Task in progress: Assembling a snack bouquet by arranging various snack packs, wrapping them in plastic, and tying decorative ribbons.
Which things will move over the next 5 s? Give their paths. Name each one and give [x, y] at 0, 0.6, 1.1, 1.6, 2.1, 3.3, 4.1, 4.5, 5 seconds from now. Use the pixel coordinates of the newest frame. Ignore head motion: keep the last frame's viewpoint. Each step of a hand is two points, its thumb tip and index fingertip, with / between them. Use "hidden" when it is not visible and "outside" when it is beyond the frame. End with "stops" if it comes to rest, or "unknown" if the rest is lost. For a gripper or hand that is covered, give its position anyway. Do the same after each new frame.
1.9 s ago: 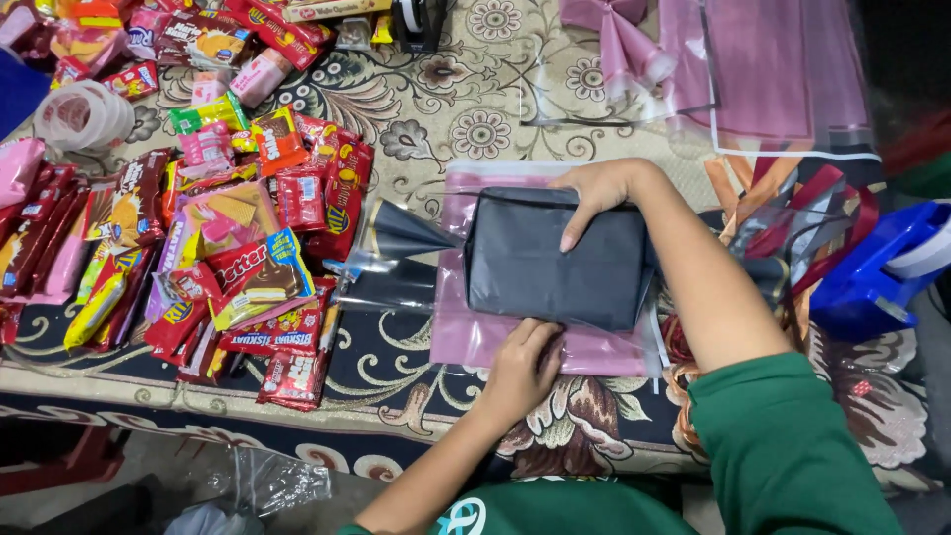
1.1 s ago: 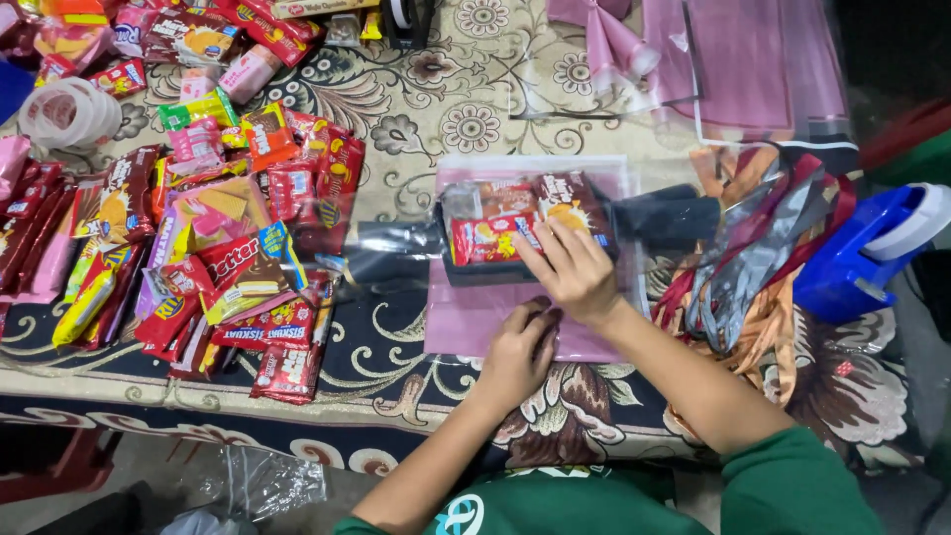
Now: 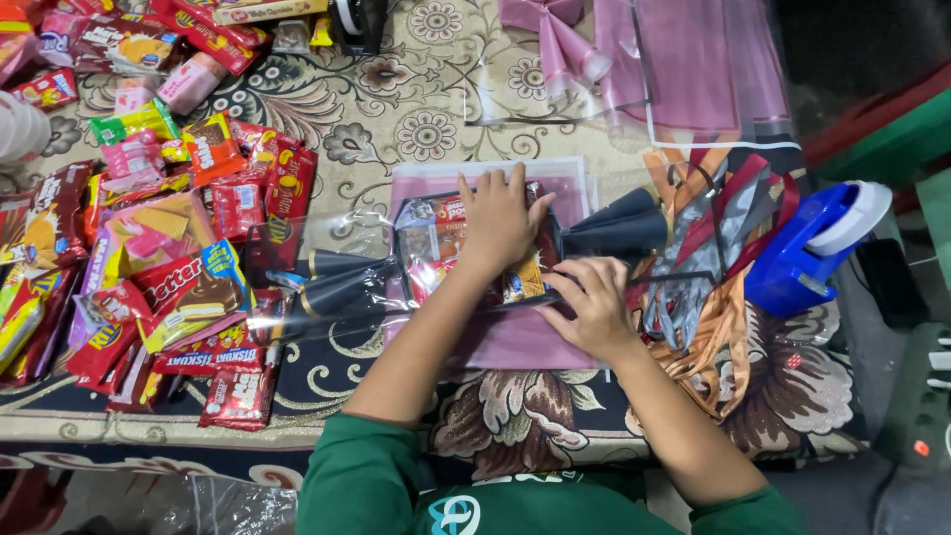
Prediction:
gray satin ribbon: hidden hidden [692, 285] [689, 307] [713, 295] [601, 287] [596, 303] stops
left hand: [550, 198]/[520, 168] [555, 207]/[529, 179] [614, 292]/[584, 214] [601, 300]/[583, 216] [600, 299]/[583, 217] [575, 258]/[577, 224] [587, 274]/[598, 271] [576, 282]/[593, 281] [571, 287]/[584, 295]
right hand: [540, 302]/[542, 276] [531, 312]/[542, 276] [711, 226]/[731, 211] [691, 308]/[693, 296] [719, 316]/[733, 313] [627, 282]/[632, 270] [636, 274]/[622, 287] [604, 287]/[594, 269] [601, 282]/[581, 291]

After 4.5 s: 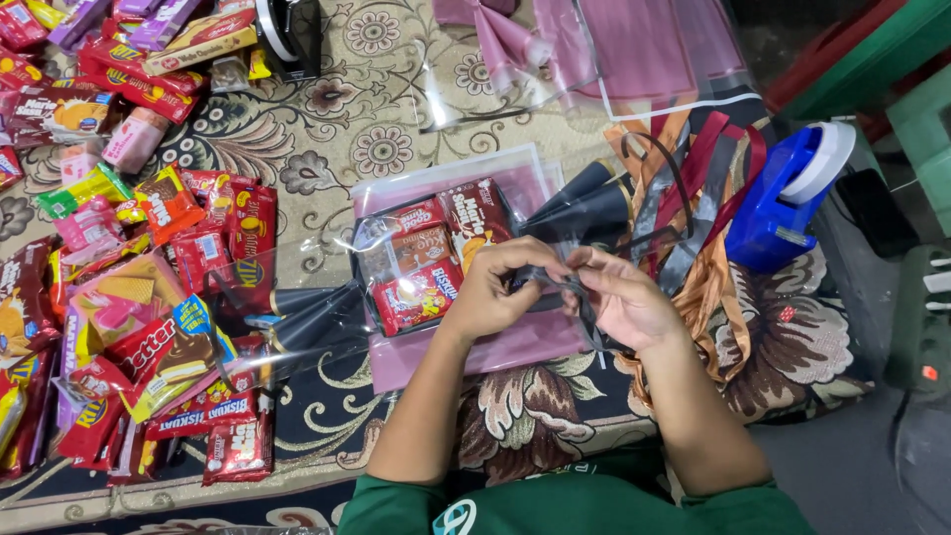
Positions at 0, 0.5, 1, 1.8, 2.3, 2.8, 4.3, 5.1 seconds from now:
gray satin ribbon: [572, 291] [568, 295] [579, 277] [578, 281] [795, 261] [692, 246] [708, 237] [705, 238]
left hand: [549, 281]/[564, 279] [545, 286]/[558, 294] [541, 274]/[560, 282] [516, 258]/[511, 228] [567, 290]/[549, 174] [570, 301]/[571, 169] [576, 305]/[565, 172] [578, 273]/[560, 166]
right hand: [582, 277]/[570, 261] [577, 274]/[559, 286] [570, 289]/[594, 278] [628, 275]/[619, 262] [792, 287]/[807, 269] [667, 237]/[706, 204] [678, 254]/[709, 208] [675, 233]/[706, 208]

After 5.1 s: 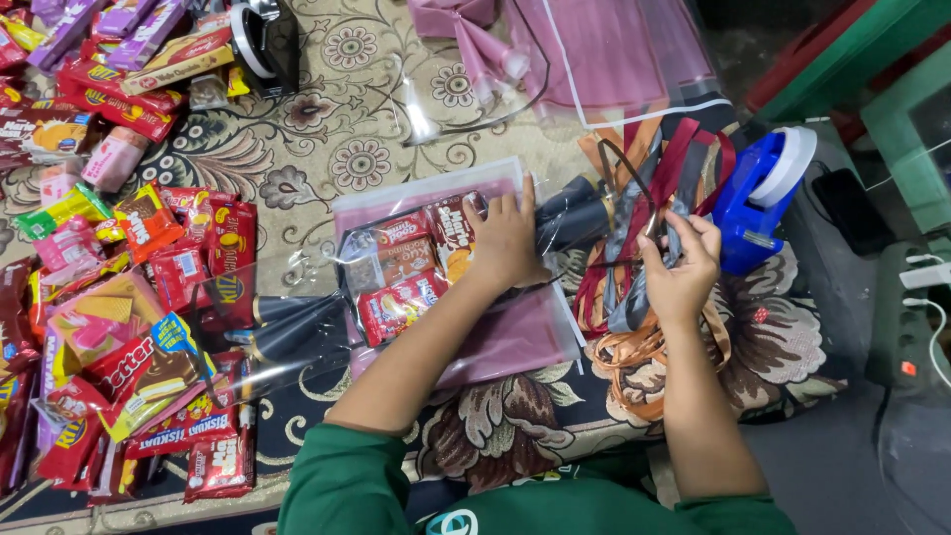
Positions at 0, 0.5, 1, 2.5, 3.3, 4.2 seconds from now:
gray satin ribbon: [670, 242] [668, 244] [668, 244] [669, 243] [645, 205] [646, 213]
left hand: [549, 279]/[526, 175] [539, 267]/[526, 210] [557, 291]/[534, 203] [514, 254]/[516, 230] [533, 268]/[527, 173] [572, 258]/[532, 220]
right hand: [642, 238]/[668, 213] [640, 237]/[664, 212] [644, 238]/[666, 213] [645, 240]/[668, 211] [614, 194]/[643, 157] [621, 197]/[642, 158]

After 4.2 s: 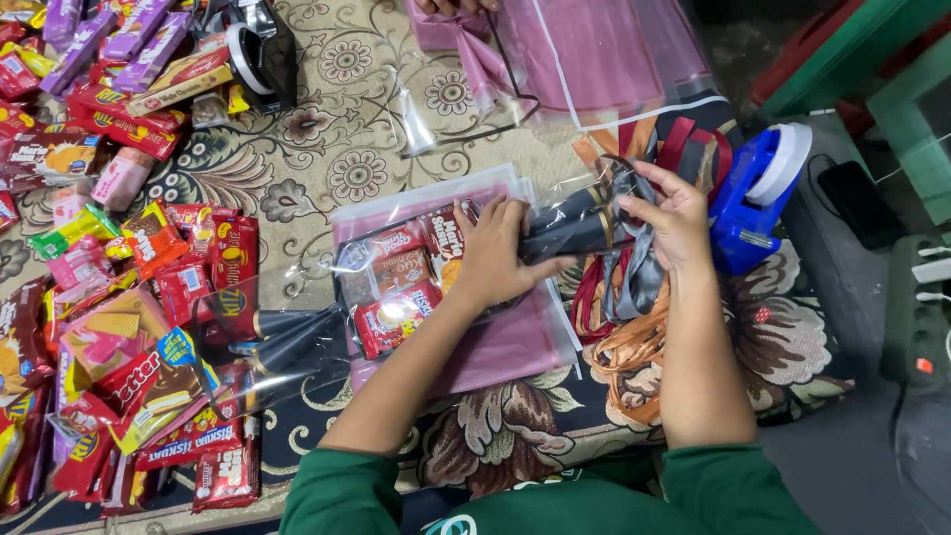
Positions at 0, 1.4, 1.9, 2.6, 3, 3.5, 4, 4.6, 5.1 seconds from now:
gray satin ribbon: [642, 215] [653, 238] [656, 236] [631, 191] [635, 212] [632, 218] [639, 257] [655, 260] [668, 246]
left hand: [567, 263]/[526, 226] [540, 285]/[529, 232] [531, 230]/[524, 217] [530, 228]/[512, 198] [528, 228]/[512, 195] [524, 228]/[519, 202] [514, 227]/[522, 221] [533, 268]/[525, 212] [525, 268]/[526, 207]
right hand: [615, 200]/[636, 160] [638, 187]/[653, 185] [636, 190]/[651, 188] [563, 270]/[561, 234] [535, 286]/[531, 266] [534, 265]/[534, 256] [516, 256]/[532, 239] [545, 253]/[546, 219] [623, 208]/[624, 161]

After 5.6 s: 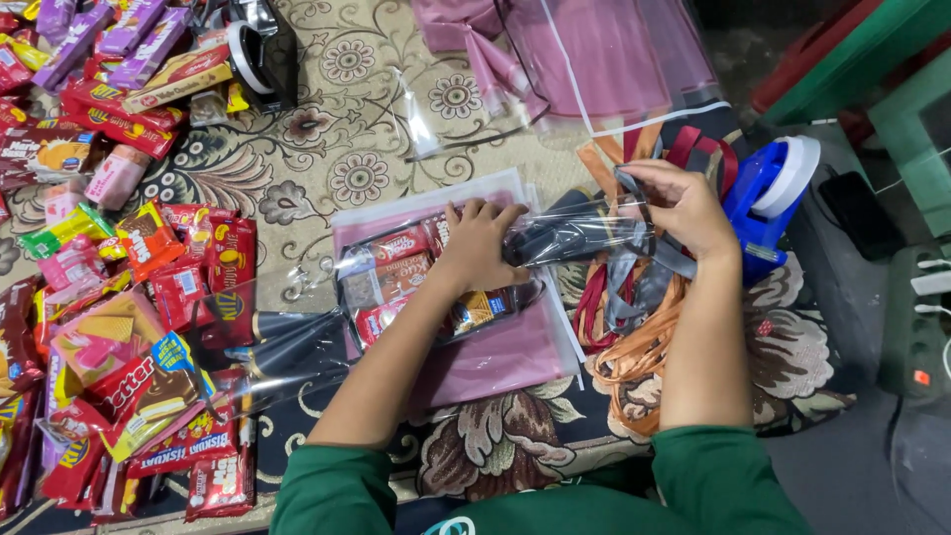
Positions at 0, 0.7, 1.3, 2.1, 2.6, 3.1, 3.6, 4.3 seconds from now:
gray satin ribbon: [666, 253] [671, 251] [689, 269] [647, 263] [671, 230] [671, 216] stops
left hand: [525, 277]/[526, 211] [526, 302]/[523, 204] [533, 296]/[516, 233] [512, 268]/[501, 229] [517, 275]/[500, 227] [535, 286]/[511, 208] [545, 310]/[522, 208] [524, 290]/[498, 221]
right hand: [619, 217]/[621, 170] [582, 188]/[589, 188] [602, 203]/[602, 200] [615, 298]/[612, 265] [595, 275]/[610, 262] [588, 232]/[596, 236] [594, 235]/[603, 241] [606, 281]/[616, 270]

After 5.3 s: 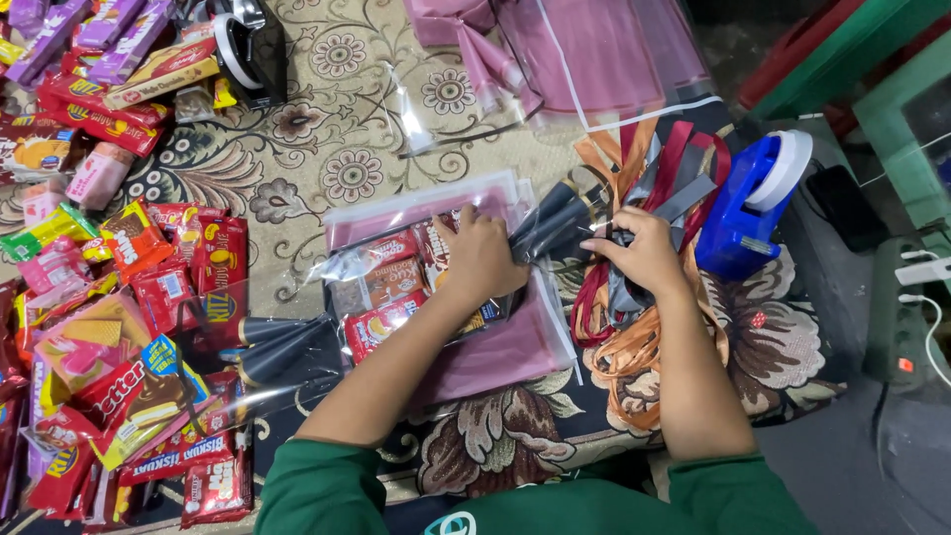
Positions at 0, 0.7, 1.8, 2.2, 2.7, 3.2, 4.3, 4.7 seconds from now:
black candy-shaped snack bouquet in clear wrap: [422, 287] [422, 285] [420, 285] [418, 285] [409, 272] [416, 275] [424, 277] [427, 277]
gray satin ribbon: [669, 208] [670, 209] [670, 197] [669, 197] [663, 206] [624, 221] [616, 224] [605, 237]
left hand: [521, 268]/[500, 235] [535, 306]/[502, 233] [510, 277]/[500, 240] [501, 270]/[498, 245] [498, 236]/[481, 214] [509, 237]/[490, 217] [523, 252]/[517, 223] [519, 255]/[513, 225]
right hand: [583, 244]/[598, 238] [589, 237]/[602, 233] [597, 208]/[605, 215] [624, 210]/[626, 189] [618, 216]/[620, 208] [511, 262]/[511, 244] [529, 236]/[533, 217] [528, 239]/[536, 218]

